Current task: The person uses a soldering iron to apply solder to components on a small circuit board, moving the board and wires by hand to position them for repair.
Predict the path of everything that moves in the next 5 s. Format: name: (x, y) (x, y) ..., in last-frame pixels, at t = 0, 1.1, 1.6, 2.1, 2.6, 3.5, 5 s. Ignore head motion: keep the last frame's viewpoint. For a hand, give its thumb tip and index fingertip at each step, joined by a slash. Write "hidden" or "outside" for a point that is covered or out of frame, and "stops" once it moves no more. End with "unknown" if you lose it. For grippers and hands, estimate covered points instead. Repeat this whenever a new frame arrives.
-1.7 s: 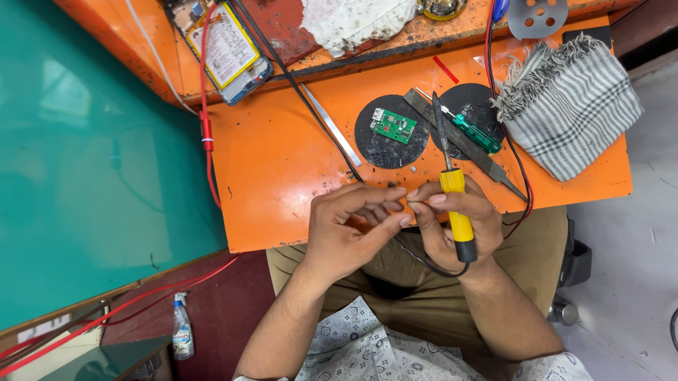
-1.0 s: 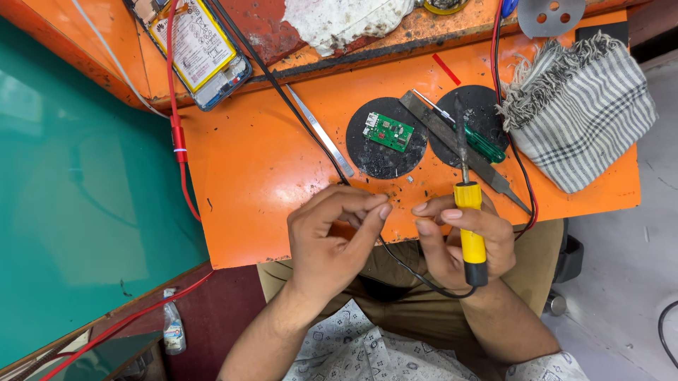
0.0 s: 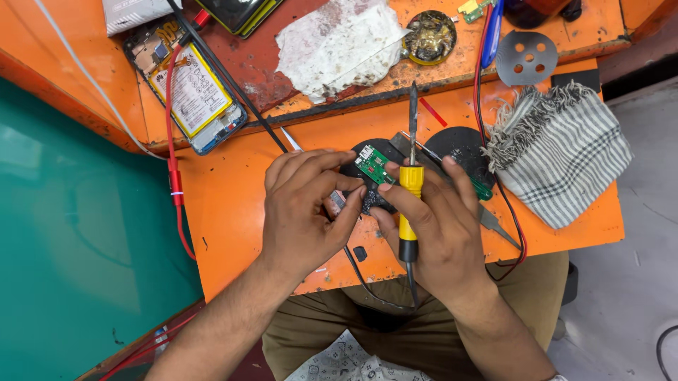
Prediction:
yellow-handled soldering iron: (411, 179) (459, 215) (435, 214) (449, 208) (464, 225) (437, 239) (410, 237)
small green circuit board: (375, 166) (376, 186) (363, 188) stops
left hand: (359, 194)/(354, 190) (376, 218)/(371, 211) (381, 226)/(377, 219) (367, 208)/(359, 205) (359, 188)/(355, 189) (357, 186)/(350, 192) (356, 186)/(349, 191)
right hand: (377, 209)/(388, 184) (407, 226)/(438, 227) (397, 219)/(418, 222) (409, 218)/(428, 219) (433, 253)/(448, 237) (426, 250)/(463, 242) (398, 245)/(422, 241)

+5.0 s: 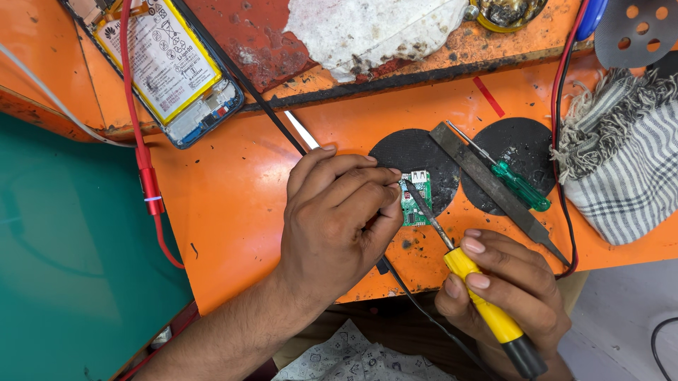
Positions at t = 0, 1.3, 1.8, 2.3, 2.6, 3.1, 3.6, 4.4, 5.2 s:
yellow-handled soldering iron: (464, 266) (519, 260) (495, 207) (472, 177) (466, 179) (465, 174) (463, 160) (458, 147) (462, 147)
left hand: (396, 196)/(389, 203) (400, 256)/(395, 249) outside outside outside outside outside outside outside
right hand: (446, 271)/(483, 275) (507, 276)/(539, 271) (486, 245)/(504, 213) (464, 206)/(451, 192) (459, 202)/(465, 182) (458, 201)/(466, 175) (456, 189)/(464, 162) (453, 189)/(466, 163) (455, 187)/(472, 165)

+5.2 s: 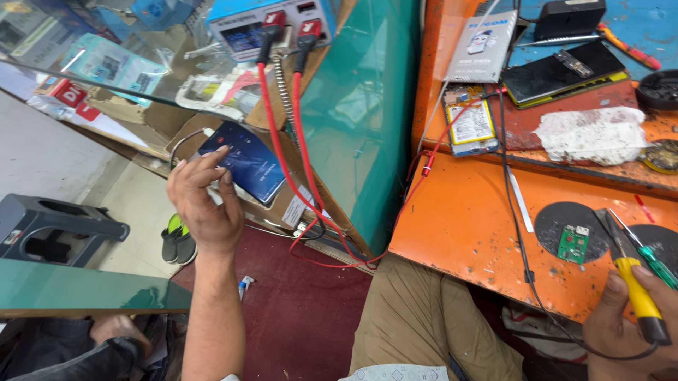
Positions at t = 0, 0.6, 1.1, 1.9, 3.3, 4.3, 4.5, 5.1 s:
yellow-handled soldering iron: (629, 270) (626, 272) (629, 280) (633, 300) (629, 318) (628, 332) (634, 333) (641, 350)
smartphone with lit blue screen: (244, 161) (244, 161) (244, 161) hidden hidden outside outside (436, 365)
left hand: (227, 168)/(221, 170) (217, 169)/(208, 172) (171, 146)/(162, 151) (188, 157)/(180, 160) (256, 245)/(248, 244) (445, 370)/(445, 366) (441, 367)/(439, 362) (412, 363)/(410, 360)
right hand: (616, 296)/(634, 287) (610, 293)/(632, 288) (614, 295)/(635, 291) (617, 309)/(641, 313) (613, 321)/(637, 322) (609, 337)/(639, 338) (616, 340)/(648, 343) (620, 359)/(654, 360)

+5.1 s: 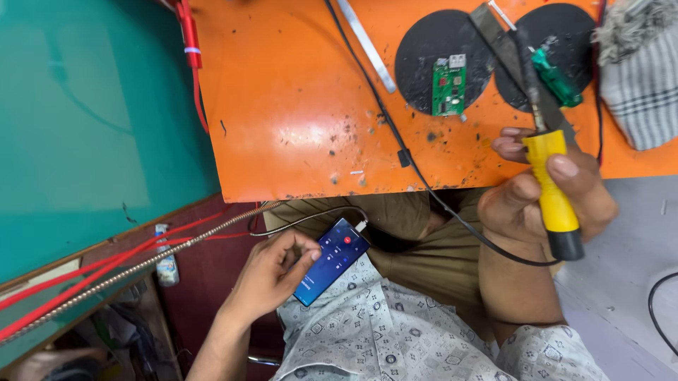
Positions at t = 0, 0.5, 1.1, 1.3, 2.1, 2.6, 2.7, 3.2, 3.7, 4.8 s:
yellow-handled soldering iron: (547, 152) (529, 145) (533, 153) (533, 154) (530, 153) (564, 153) (568, 140) outside outside (593, 164)
smartphone with lit blue screen: (329, 261) (326, 262) (336, 255) (333, 252) (334, 252) (354, 217) stops
left hand: (313, 257)/(310, 254) (324, 302)/(318, 297) (319, 290)/(316, 285) (315, 288)/(312, 282) (315, 287)/(310, 282) (371, 254)/(357, 257) (403, 199)/(390, 201) (429, 92)/(426, 78) (256, 116)/(245, 119) (437, 82)/(430, 84)
right hand: (521, 180)/(562, 158) (506, 178)/(547, 158) (507, 184)/(543, 162) (507, 188)/(547, 164) (504, 182)/(542, 163) (528, 184)/(558, 170) (529, 171)/(563, 163) outside outside (645, 203)/(603, 164)

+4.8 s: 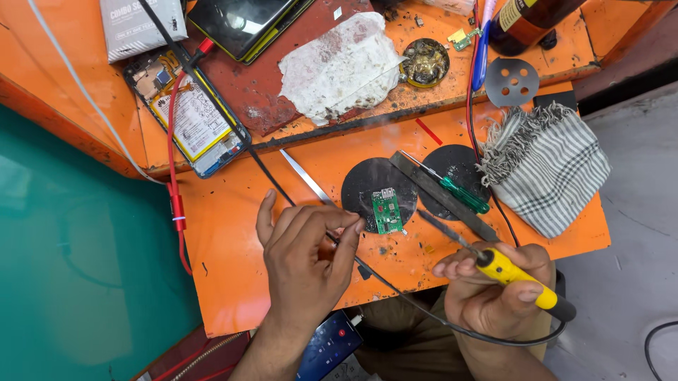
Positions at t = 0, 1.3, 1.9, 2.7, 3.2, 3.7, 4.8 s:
yellow-handled soldering iron: (495, 265) (453, 254) (440, 256) (444, 252) (439, 260) (434, 266) (422, 270)
left hand: (357, 225)/(351, 229) (366, 238)/(361, 234) (383, 267)/(377, 260) (362, 230)/(357, 228) (356, 219)/(354, 221) (353, 216)/(350, 217) (352, 216)/(347, 219)
right hand: (538, 294)/(503, 262) (446, 281)/(471, 251) (401, 267)/(432, 260) (422, 275)/(443, 255) (430, 282)/(465, 256) (438, 282)/(464, 265) (416, 280)/(444, 273)

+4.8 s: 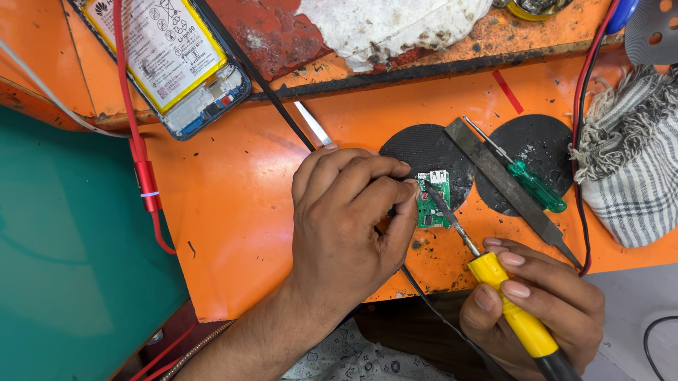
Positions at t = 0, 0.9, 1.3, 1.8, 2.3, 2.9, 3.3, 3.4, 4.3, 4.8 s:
yellow-handled soldering iron: (489, 271) (481, 272) (482, 272) (490, 275) (489, 277) (489, 276) (487, 274) (486, 272) (491, 272) (536, 277)
right hand: (479, 282)/(523, 281) (465, 281)/(501, 286) (467, 285)/(504, 285) (484, 278)/(522, 285) (487, 280)/(525, 289) (481, 277)/(521, 285) (476, 281)/(516, 285) (475, 284)/(514, 284) (486, 280)/(526, 280) (520, 301)/(561, 286)

